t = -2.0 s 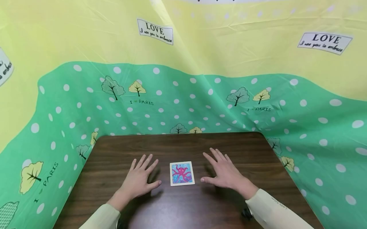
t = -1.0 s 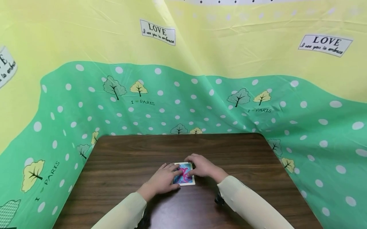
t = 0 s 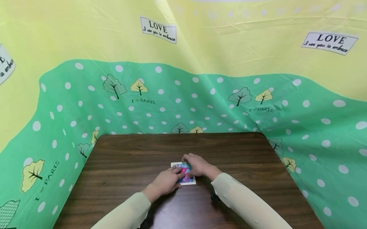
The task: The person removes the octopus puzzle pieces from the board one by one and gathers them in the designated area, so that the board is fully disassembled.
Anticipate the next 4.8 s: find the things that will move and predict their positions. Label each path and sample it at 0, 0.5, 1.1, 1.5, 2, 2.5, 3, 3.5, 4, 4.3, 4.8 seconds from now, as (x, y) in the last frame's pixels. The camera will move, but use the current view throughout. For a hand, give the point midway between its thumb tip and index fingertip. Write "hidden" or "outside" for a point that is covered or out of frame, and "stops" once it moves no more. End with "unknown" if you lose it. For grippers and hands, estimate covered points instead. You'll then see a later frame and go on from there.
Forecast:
light blue corner puzzle piece with pink mark: (188, 166) (188, 166) (188, 164) (187, 165) (190, 163) (209, 160) (222, 162) (224, 163) stops
right hand: (190, 170) (190, 170) (191, 167) (191, 166) (196, 162) (215, 159) (228, 160) (231, 162) (230, 162) (226, 161) (204, 161)

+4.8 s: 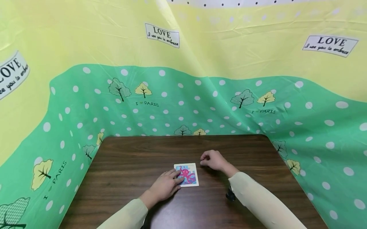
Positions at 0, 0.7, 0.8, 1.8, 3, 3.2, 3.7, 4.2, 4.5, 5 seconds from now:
blue and pink edge puzzle piece: (185, 168) (185, 168) (185, 168) (185, 167) (200, 160) (205, 160) (214, 163) stops
right hand: (207, 163) (192, 169) (192, 169) (193, 168) (208, 160) (213, 160) (222, 163) stops

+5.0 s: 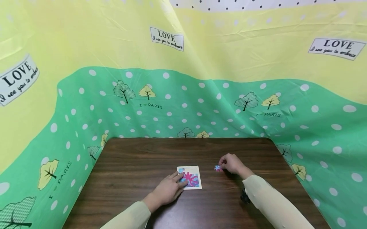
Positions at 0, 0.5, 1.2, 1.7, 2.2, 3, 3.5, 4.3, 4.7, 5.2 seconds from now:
light blue corner puzzle piece: (181, 170) (181, 170) (181, 170) (181, 170) (181, 171) (180, 170) (181, 170) (188, 165) (197, 165) (205, 166)
right hand: (227, 167) (221, 167) (196, 170) (189, 173) (187, 171) (187, 170) (188, 169) (194, 165) (204, 165) (212, 165)

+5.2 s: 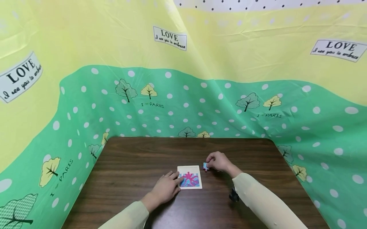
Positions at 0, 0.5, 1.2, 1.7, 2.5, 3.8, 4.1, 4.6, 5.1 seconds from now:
blue and purple tentacle puzzle piece: (196, 177) (196, 177) (196, 177) (196, 177) (196, 177) (197, 175) (198, 173) (212, 174) (227, 179)
left hand: (188, 185) (188, 185) (188, 184) (190, 186) (195, 191) (198, 194) stops
right hand: (213, 165) (215, 167) (215, 167) (209, 169) (198, 177) (200, 175) (204, 173) (220, 174) (233, 178)

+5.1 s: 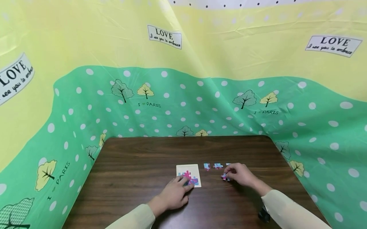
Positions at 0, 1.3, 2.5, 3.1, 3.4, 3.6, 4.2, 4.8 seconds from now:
right hand: (232, 175) (238, 176) (222, 171) (198, 175) (194, 176) (193, 176) (193, 176) (195, 173)

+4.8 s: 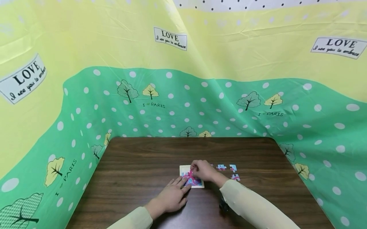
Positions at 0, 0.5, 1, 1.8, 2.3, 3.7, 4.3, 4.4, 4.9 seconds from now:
pink octopus body puzzle piece: (192, 173) (196, 172) (206, 174) (221, 178) stops
right hand: (198, 173) (201, 171) (212, 172) (228, 176) (231, 175) (221, 174) (197, 175) (195, 176) (192, 177)

